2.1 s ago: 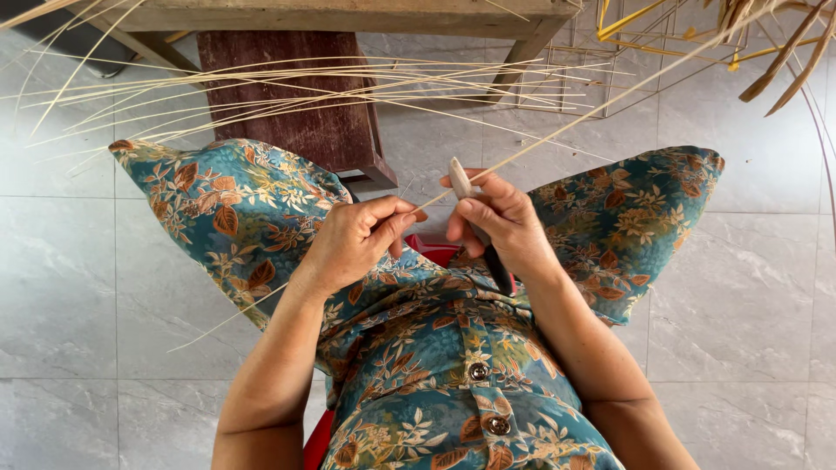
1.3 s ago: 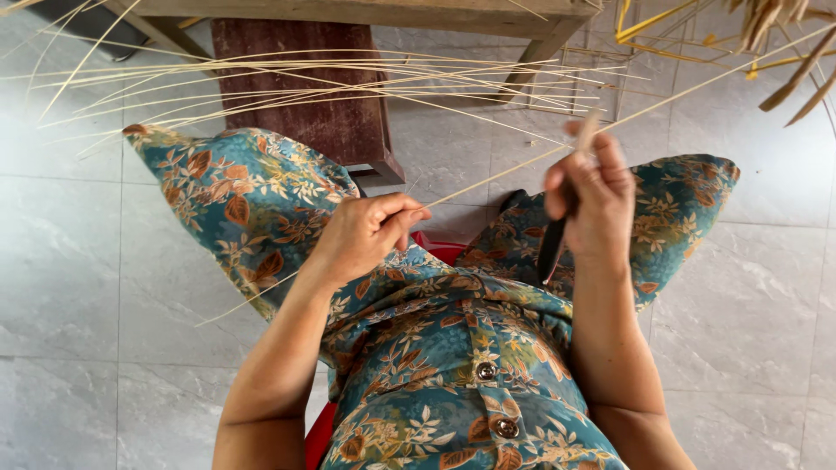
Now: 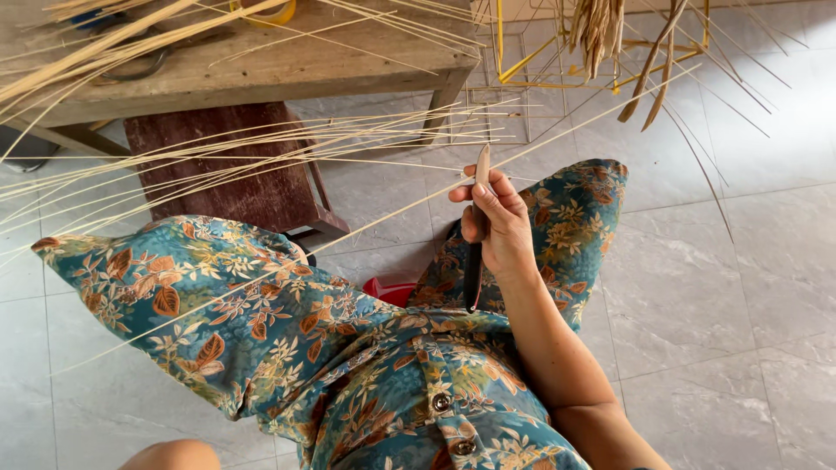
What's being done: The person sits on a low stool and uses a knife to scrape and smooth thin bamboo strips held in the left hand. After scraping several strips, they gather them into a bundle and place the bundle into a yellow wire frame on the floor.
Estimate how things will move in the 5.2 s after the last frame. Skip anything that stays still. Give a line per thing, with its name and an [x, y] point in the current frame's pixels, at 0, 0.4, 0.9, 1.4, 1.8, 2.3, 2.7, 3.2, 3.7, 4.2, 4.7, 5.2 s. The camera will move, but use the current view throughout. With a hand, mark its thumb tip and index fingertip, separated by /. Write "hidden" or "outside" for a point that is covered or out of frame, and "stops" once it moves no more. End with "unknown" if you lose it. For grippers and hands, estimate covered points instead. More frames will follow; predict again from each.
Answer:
knife with black and red handle: [477, 226] [481, 225] [488, 230] [490, 212] [465, 211] [460, 207] [427, 200] [431, 223] [429, 107] [373, 28] [386, 7] [429, 83]
thin bamboo strip: [385, 218] [388, 221] [404, 216] [345, 236] [337, 180] [257, 175] [261, 186] hidden hidden hidden hidden hidden
thin bamboo strip: hidden hidden hidden hidden hidden hidden hidden hidden [352, 62] [322, 18] [315, 3] [336, 47]
right hand: [481, 184]/[471, 172] [482, 184]/[471, 172] [494, 187]/[485, 173] [497, 175]/[492, 160] [478, 171]/[472, 154] [466, 160]/[466, 147] [425, 156]/[425, 143] [422, 181]/[412, 179] [396, 76]/[395, 75] [357, 22]/[363, 24] [367, 12]/[369, 10] [404, 88]/[405, 87]

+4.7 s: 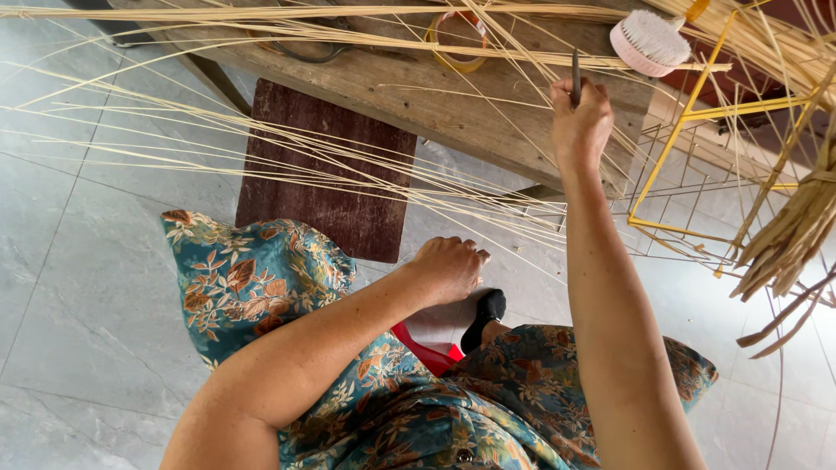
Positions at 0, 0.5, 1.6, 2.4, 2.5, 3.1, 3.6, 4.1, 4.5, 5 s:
knife with black and red handle: [576, 94] [586, 200] [532, 373] [623, 416] [669, 435] [543, 415] [570, 436] [588, 405] [520, 435] [522, 415]
thin bamboo strip: [512, 52] [519, 119] [461, 281] [424, 399] [402, 384] [434, 388] [413, 381] [422, 398] [425, 384] [430, 393]
left hand: [479, 277]/[478, 259] [510, 267]/[521, 256] [450, 292]/[452, 285] [396, 421]/[408, 406] [388, 409]/[399, 393] [414, 413]/[424, 399] [415, 402]/[423, 390] [419, 417]/[428, 403] [429, 401]/[436, 388] [434, 410]/[444, 398]
right hand: [554, 87]/[558, 86] [558, 190]/[559, 188] [525, 347]/[511, 330] [650, 390]/[654, 360] [695, 406]/[696, 376] [541, 388]/[545, 353] [559, 410]/[569, 362] [607, 377]/[621, 343] [514, 414]/[514, 363] [523, 387]/[518, 359]

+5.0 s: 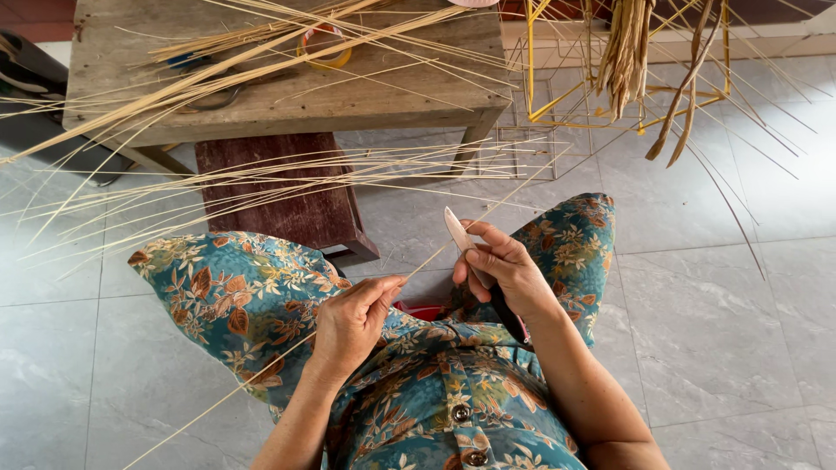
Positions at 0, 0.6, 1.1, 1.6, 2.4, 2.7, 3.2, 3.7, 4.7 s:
knife with black and red handle: [482, 274] [530, 252] [563, 241] [482, 281] [525, 270] [479, 282] [572, 233] [496, 263] [539, 257]
left hand: [398, 291]/[401, 277] [394, 291]/[398, 279] [390, 295]/[395, 285] [385, 291]/[388, 279] [385, 297]/[396, 291] [388, 305]/[402, 303] [375, 303]/[388, 303] [383, 293]/[393, 283] [371, 289]/[382, 283]
right hand: [471, 250]/[457, 230] [526, 226]/[520, 202] [569, 213]/[568, 189] [466, 267]/[454, 231] [512, 247]/[498, 215] [463, 264]/[448, 242] [583, 196]/[582, 170] [482, 239]/[469, 214] [543, 221]/[529, 193]

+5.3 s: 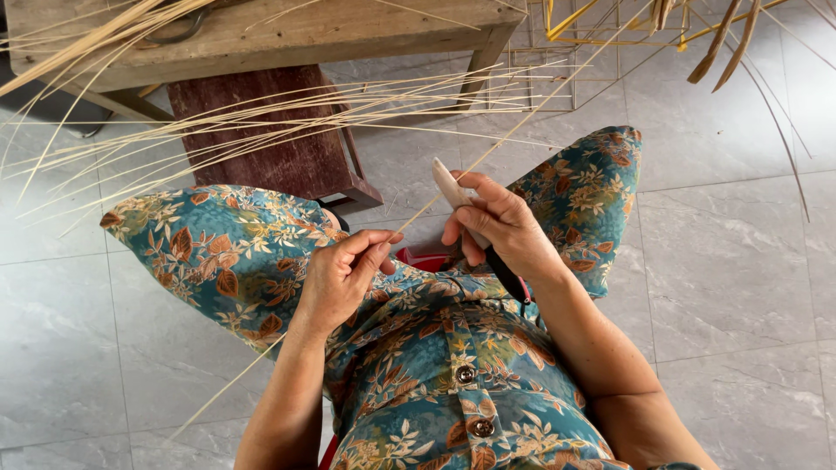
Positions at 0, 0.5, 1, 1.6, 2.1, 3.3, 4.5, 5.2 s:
knife with black and red handle: [479, 231] [549, 193] [502, 218] [471, 217] [603, 176] [531, 192] [492, 198] [480, 208]
thin bamboo strip: [408, 223] [403, 231] [411, 190] [427, 185] [431, 186] [434, 175] stops
left hand: [388, 245]/[398, 234] [377, 251]/[389, 242] [401, 201]/[413, 194] [425, 193]/[435, 180] [417, 196]/[428, 190] [420, 188]/[431, 183] stops
right hand: [461, 210]/[447, 183] [552, 160]/[546, 130] [493, 199]/[484, 153] [452, 195]/[439, 163] [618, 130]/[620, 91] [529, 152]/[525, 121] [477, 176]/[467, 144] [465, 183]/[455, 151]

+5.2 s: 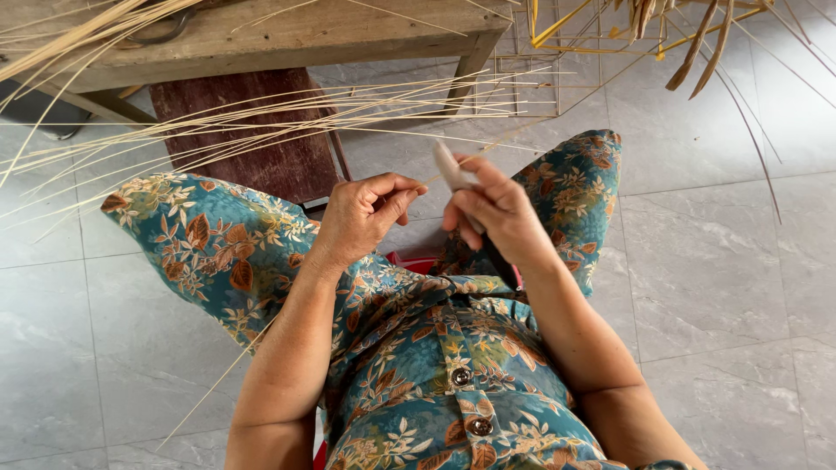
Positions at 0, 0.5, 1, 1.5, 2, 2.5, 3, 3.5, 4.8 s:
knife with black and red handle: [474, 215] [544, 175] [503, 200] [557, 170] [530, 180] [527, 180] [508, 186] [506, 189] [536, 172]
thin bamboo strip: [427, 184] [426, 184] [427, 185] [428, 184] [433, 181] [439, 175] [441, 168] [445, 161] [452, 159]
left hand: [415, 195]/[424, 191] [412, 196]/[421, 194] [413, 200]/[422, 196] [410, 201]/[418, 199] [408, 203]/[415, 201] [408, 198]/[416, 198] [403, 199]/[409, 196] stops
right hand: [460, 191]/[449, 159] [547, 138]/[540, 105] [487, 170]/[476, 148] [560, 128]/[552, 96] [521, 147]/[511, 121] [522, 143]/[512, 117] [496, 156]/[487, 130] [497, 158]/[485, 129] [535, 135]/[531, 94]

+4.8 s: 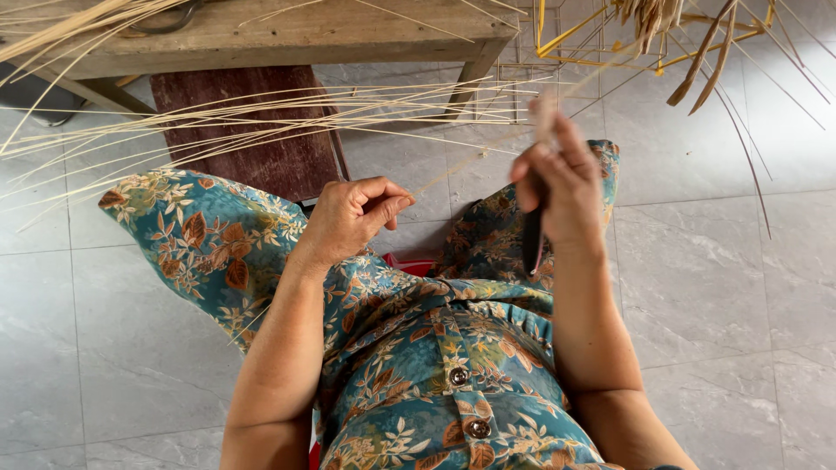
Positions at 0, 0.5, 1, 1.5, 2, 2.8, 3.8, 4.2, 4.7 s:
knife with black and red handle: [538, 183] [491, 204] [550, 168] [527, 180] [543, 175] [476, 215] [504, 195] [537, 170] [524, 171]
thin bamboo strip: [456, 167] [457, 161] [463, 162] [470, 160] [468, 158] [465, 152] [473, 151] [477, 143] [480, 143]
left hand: [407, 204]/[412, 203] [402, 202]/[404, 201] [404, 203]/[407, 204] [400, 207]/[403, 208] [398, 205]/[402, 207] [397, 204]/[398, 205] [394, 197]/[396, 195] [395, 194]/[398, 193] [400, 195]/[404, 192]
right hand: [539, 147]/[536, 107] [477, 177]/[466, 152] [548, 138]/[542, 101] [523, 146]/[512, 123] [547, 132]/[541, 101] [460, 179]/[448, 153] [492, 164]/[483, 137] [534, 132]/[528, 102] [516, 142]/[511, 114]

